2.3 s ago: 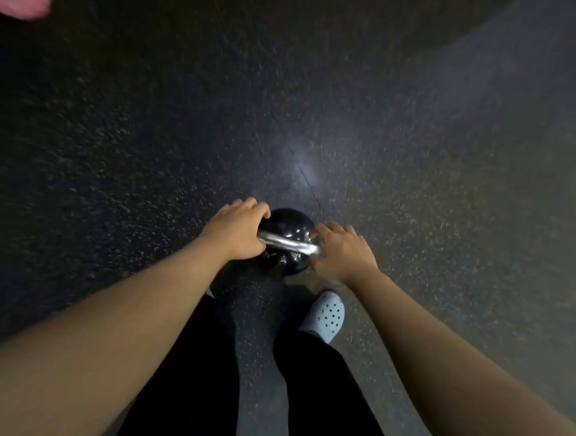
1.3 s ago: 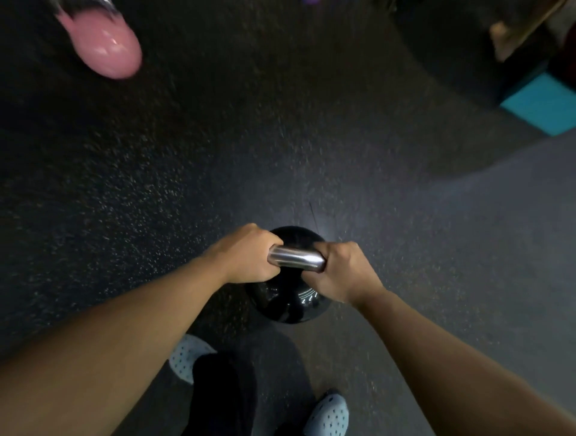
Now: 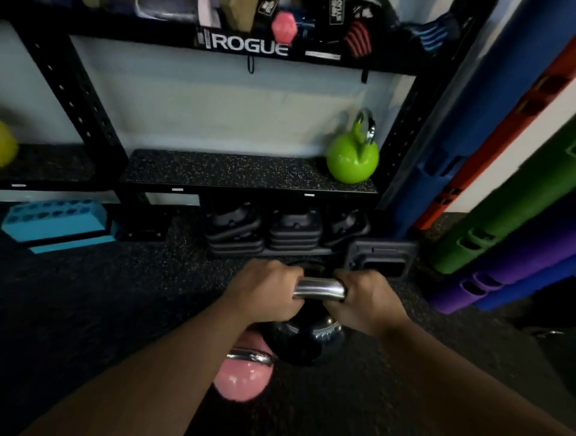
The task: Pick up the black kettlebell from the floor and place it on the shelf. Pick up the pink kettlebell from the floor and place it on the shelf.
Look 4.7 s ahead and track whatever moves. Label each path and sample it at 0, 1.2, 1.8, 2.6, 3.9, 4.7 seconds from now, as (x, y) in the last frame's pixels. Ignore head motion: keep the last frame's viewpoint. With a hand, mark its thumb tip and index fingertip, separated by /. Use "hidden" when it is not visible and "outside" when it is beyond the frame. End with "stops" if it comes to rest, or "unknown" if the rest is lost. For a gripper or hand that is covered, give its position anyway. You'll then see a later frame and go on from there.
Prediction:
black kettlebell: (304, 319) (300, 169) (292, 161) (299, 164) stops
pink kettlebell: (243, 367) (243, 367) (243, 367) (243, 367) (219, 251) (197, 164)
left hand: (299, 288)/(294, 282) (292, 124)/(291, 118) (280, 136)/(279, 110) (217, 312)/(224, 300) (200, 214)/(199, 217) (174, 123)/(176, 119)
right hand: (326, 289)/(327, 277) (310, 128)/(313, 124) (301, 129)/(300, 114) (249, 298)/(247, 292) (219, 214)/(225, 218) (189, 125)/(189, 122)

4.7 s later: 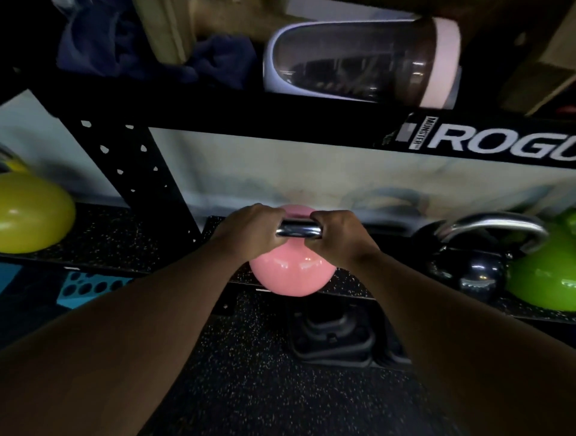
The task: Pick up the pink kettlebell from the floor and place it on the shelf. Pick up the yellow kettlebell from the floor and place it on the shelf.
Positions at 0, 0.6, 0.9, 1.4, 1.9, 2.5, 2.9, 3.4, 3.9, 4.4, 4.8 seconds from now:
pink kettlebell: (293, 254) (298, 242) (295, 243) (292, 234) stops
yellow kettlebell: hidden hidden hidden hidden outside outside outside outside outside outside (24, 202)
left hand: (285, 235)/(286, 222) (292, 201)/(288, 192) (265, 230)/(260, 188) (56, 355)/(60, 332) outside outside outside outside outside outside (38, 184)/(27, 180)
right hand: (310, 238)/(307, 227) (318, 206)/(321, 197) (291, 204)/(284, 167) (121, 314)/(114, 302) outside outside outside outside outside/(4, 408) (36, 206)/(51, 204) (69, 184)/(75, 181)

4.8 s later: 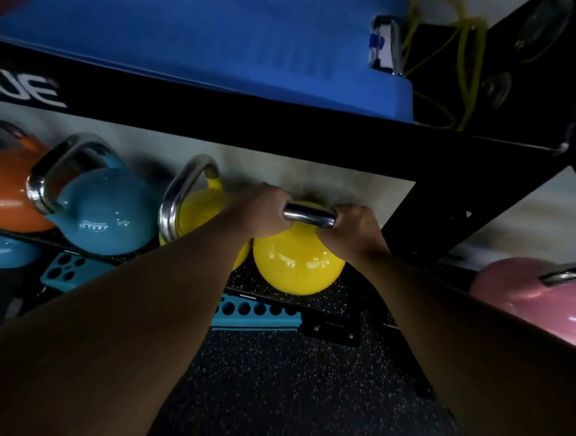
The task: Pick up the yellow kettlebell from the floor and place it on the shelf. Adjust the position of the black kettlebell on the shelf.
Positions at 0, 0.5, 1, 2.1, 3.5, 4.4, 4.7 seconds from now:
yellow kettlebell: (300, 252) (300, 244) (298, 243) (337, 260) stops
left hand: (285, 222)/(281, 218) (293, 204)/(287, 184) (287, 215)/(276, 177) outside outside outside outside
right hand: (326, 226)/(322, 221) (325, 211)/(326, 203) (323, 227)/(329, 182) outside outside outside outside

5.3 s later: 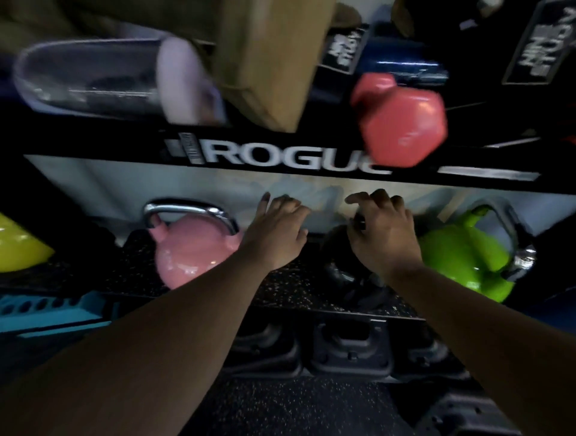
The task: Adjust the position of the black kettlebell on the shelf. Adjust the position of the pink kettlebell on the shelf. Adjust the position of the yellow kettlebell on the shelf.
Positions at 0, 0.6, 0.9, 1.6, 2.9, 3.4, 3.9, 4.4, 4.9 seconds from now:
pink kettlebell: (193, 247) (210, 256) (211, 256) (204, 256) (206, 250) (221, 245) stops
yellow kettlebell: (20, 245) (20, 245) (20, 245) (20, 245) (20, 245) (20, 245) (5, 230) (36, 232) (28, 235)
left hand: (297, 228)/(300, 206) (161, 203)/(148, 189) (172, 184)/(155, 173) (165, 184)/(171, 175) (144, 209)/(160, 218) outside outside outside outside
right hand: (345, 224)/(344, 201) (182, 211)/(205, 198) (179, 209)/(204, 204) (184, 203)/(180, 196) (163, 208)/(181, 206) (16, 231)/(29, 233) outside outside outside

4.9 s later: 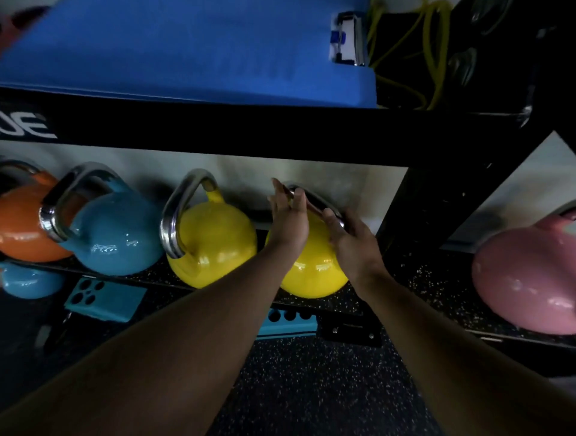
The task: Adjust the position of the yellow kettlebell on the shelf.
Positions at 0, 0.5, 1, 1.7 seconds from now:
left hand: (299, 191)/(276, 177) (288, 187)/(280, 170) (293, 182)/(299, 169) (300, 195)/(297, 179)
right hand: (327, 210)/(321, 210) (325, 211)/(307, 219) (315, 212)/(313, 195) (314, 213)/(312, 196)

